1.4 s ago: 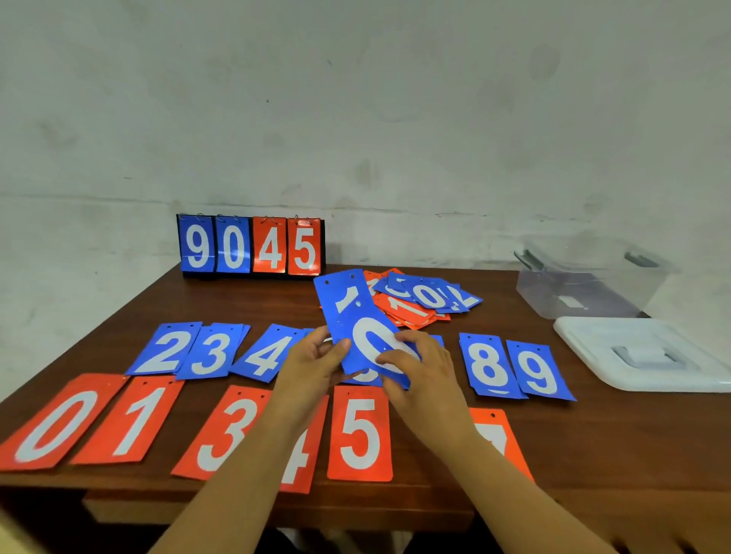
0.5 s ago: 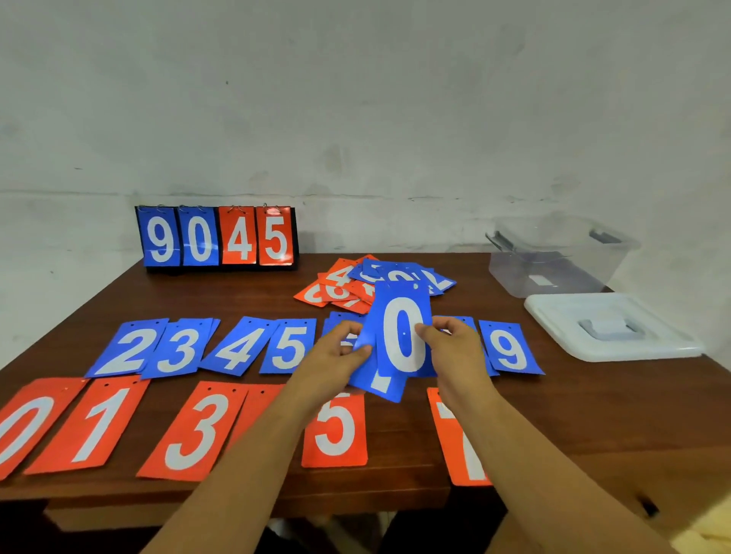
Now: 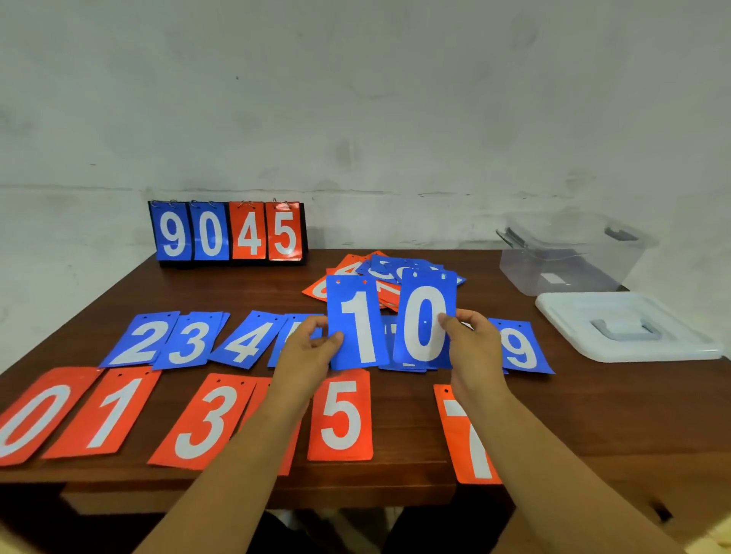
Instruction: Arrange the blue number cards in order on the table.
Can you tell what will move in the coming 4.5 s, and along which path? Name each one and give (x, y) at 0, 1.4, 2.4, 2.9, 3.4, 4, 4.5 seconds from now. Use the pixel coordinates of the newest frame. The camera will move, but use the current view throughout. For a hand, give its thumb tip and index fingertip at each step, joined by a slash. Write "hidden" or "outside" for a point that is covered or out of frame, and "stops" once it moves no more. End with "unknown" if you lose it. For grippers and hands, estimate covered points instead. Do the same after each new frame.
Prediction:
blue 0 card: (425, 322) (117, 330) (122, 331) (91, 336) (96, 324) (77, 335) (77, 335)
blue 1 card: (356, 323) (201, 321) (161, 312) (111, 333) (121, 336) stops
left hand: (341, 329)/(333, 320) (72, 333)/(70, 326) (81, 343)/(92, 336) (48, 344)/(57, 335) (90, 339)/(100, 325) (155, 318)/(161, 309) (321, 290)/(321, 277)
right hand: (439, 312)/(445, 313) (208, 316)/(206, 318) (177, 306)/(177, 313) (139, 321)/(142, 318) (163, 332)/(170, 322) (210, 299)/(222, 289) (363, 287)/(374, 270)

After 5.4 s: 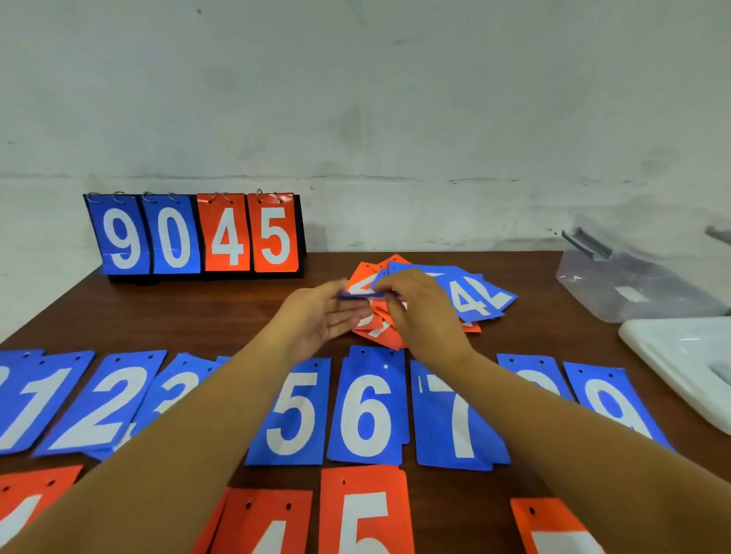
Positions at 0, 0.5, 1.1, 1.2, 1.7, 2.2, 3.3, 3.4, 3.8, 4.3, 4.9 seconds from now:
blue 0 card: (368, 295) (377, 314) (363, 339) (351, 335) (332, 367) (304, 412) (214, 394) (197, 394) (152, 398) (183, 403) (67, 389)
blue 4 card: (465, 297) (456, 291) (397, 279) (386, 318) (292, 406) (356, 444) (375, 391) (341, 392) (235, 393) stops
left hand: (348, 280)/(359, 296) (339, 295)/(337, 292) (328, 307)/(325, 308) (308, 312)/(318, 310) (273, 393)/(265, 381) (292, 454)/(299, 433) (171, 414)/(166, 387) (148, 415)/(132, 388) (95, 413)/(94, 395) (129, 419)/(122, 400) outside
right hand: (390, 295)/(377, 287) (448, 307)/(461, 311) (416, 287)/(415, 288) (383, 329)/(380, 324) (307, 452)/(312, 414) (370, 413)/(381, 415) (405, 375)/(408, 383) (371, 378)/(370, 387) (265, 382)/(269, 386) (210, 369)/(230, 396) (68, 409)/(74, 426)

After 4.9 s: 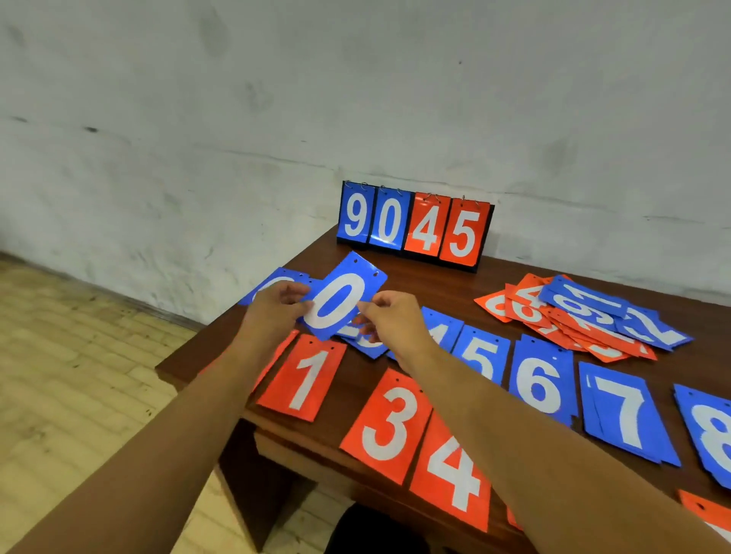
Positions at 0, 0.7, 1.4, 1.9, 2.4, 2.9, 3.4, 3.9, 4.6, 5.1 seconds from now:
blue 0 card: (339, 298) (272, 289) stops
blue 9 card: (581, 308) (581, 308) (581, 308) (559, 301) (541, 317) (540, 302) (547, 291) (521, 373) (492, 453) (541, 436)
red 6 card: (496, 305) (496, 305) (496, 305) (494, 304) (493, 302) (494, 297) (502, 284) (482, 339) (478, 379) (491, 382)
left hand: (311, 307)/(310, 293) (250, 286)/(244, 278) (425, 285)/(422, 283) (522, 307)/(494, 287) (483, 298)/(484, 285) (482, 284)/(479, 280) (491, 274)/(495, 276) (491, 368)/(475, 351) (477, 421)/(473, 396) (525, 432)/(508, 401)
right hand: (362, 305)/(365, 315) (307, 319)/(312, 317) (480, 307)/(491, 299) (551, 321)/(568, 299) (540, 323)/(554, 318) (561, 313)/(562, 312) (597, 301)/(578, 282) (548, 389)/(576, 370) (524, 409)/(529, 373) (576, 436)/(584, 428)

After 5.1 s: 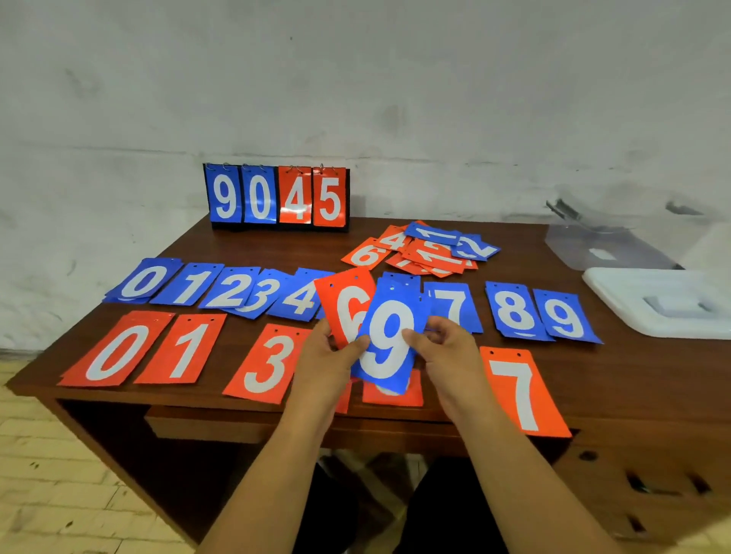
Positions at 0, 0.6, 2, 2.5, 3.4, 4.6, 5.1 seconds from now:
blue 9 card: (389, 337) (602, 346) (566, 313) stops
red 6 card: (347, 306) (500, 325) (483, 315) (454, 372) stops
red 6 card: (367, 255) (367, 255) (367, 255) (367, 255) (378, 249) (352, 258) (358, 272)
red 1 card: (432, 257) (432, 257) (432, 257) (432, 257) (431, 256) (409, 233) (401, 296)
left hand: (369, 332)/(357, 315) (499, 326)/(491, 315) (457, 324)/(456, 322) (401, 381)/(404, 357) (383, 262)/(379, 257) (343, 259)/(343, 255) (349, 283)/(353, 273)
right hand: (405, 326)/(413, 320) (618, 337)/(633, 338) (494, 306)/(495, 310) (463, 355)/(475, 350) (440, 267)/(455, 255) (425, 229)/(420, 225) (426, 291)/(424, 276)

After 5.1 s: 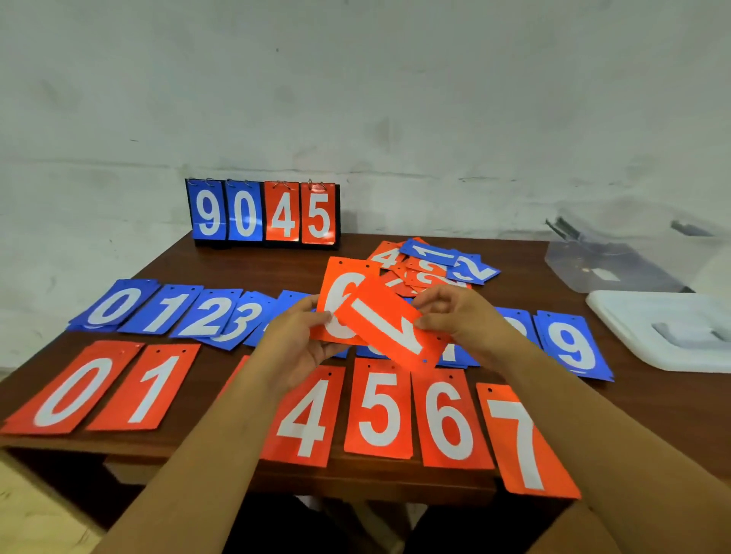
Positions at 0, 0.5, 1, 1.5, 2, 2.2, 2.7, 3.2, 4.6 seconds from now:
red 6 card: (343, 297) (306, 290) (303, 388) (272, 375) (250, 386) (245, 384) (366, 372) (447, 417) (449, 418)
red 1 card: (388, 324) (352, 307) (309, 340) (167, 365) (167, 377) (156, 377) stops
left hand: (330, 314)/(335, 302) (327, 323)/(320, 305) (288, 362)/(274, 340) (121, 373)/(110, 351) (111, 385)/(103, 380) (192, 364)/(195, 365) (323, 382)/(319, 368) (396, 417)/(402, 388) (376, 268)/(369, 262)
right hand: (414, 323)/(412, 306) (387, 310)/(387, 313) (329, 342)/(321, 345) (279, 347)/(282, 351) (262, 361)/(275, 357) (262, 363)/(270, 361) (393, 356)/(390, 361) (471, 394)/(478, 398) (426, 281)/(431, 276)

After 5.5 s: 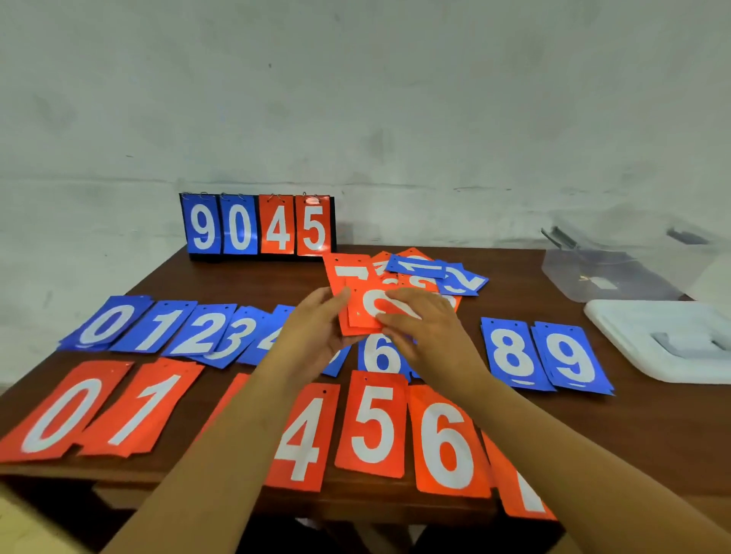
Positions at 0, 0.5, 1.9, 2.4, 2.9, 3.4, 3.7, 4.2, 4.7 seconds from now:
red 7 card: (348, 280) (344, 297) (275, 400) (281, 385) (420, 381) (525, 445) (525, 451) (543, 486) (543, 486)
red 2 card: (383, 306) (395, 345) (194, 404) (199, 416) (199, 416) (199, 416) (199, 416) (199, 416) hidden
left hand: (348, 293)/(354, 292) (336, 319)/(346, 312) (170, 404)/(157, 381) (223, 375)/(230, 381) (375, 393)/(367, 379) (475, 435)/(469, 408) (472, 419)/(469, 397) (397, 305)/(393, 296) (398, 292)/(398, 287)
right hand: (385, 330)/(380, 314) (413, 322)/(411, 320) (284, 387)/(279, 390) (289, 372)/(283, 374) (438, 375)/(438, 379) (559, 440)/(570, 443) (542, 409)/(555, 410) (456, 312)/(464, 307) (427, 298)/(436, 285)

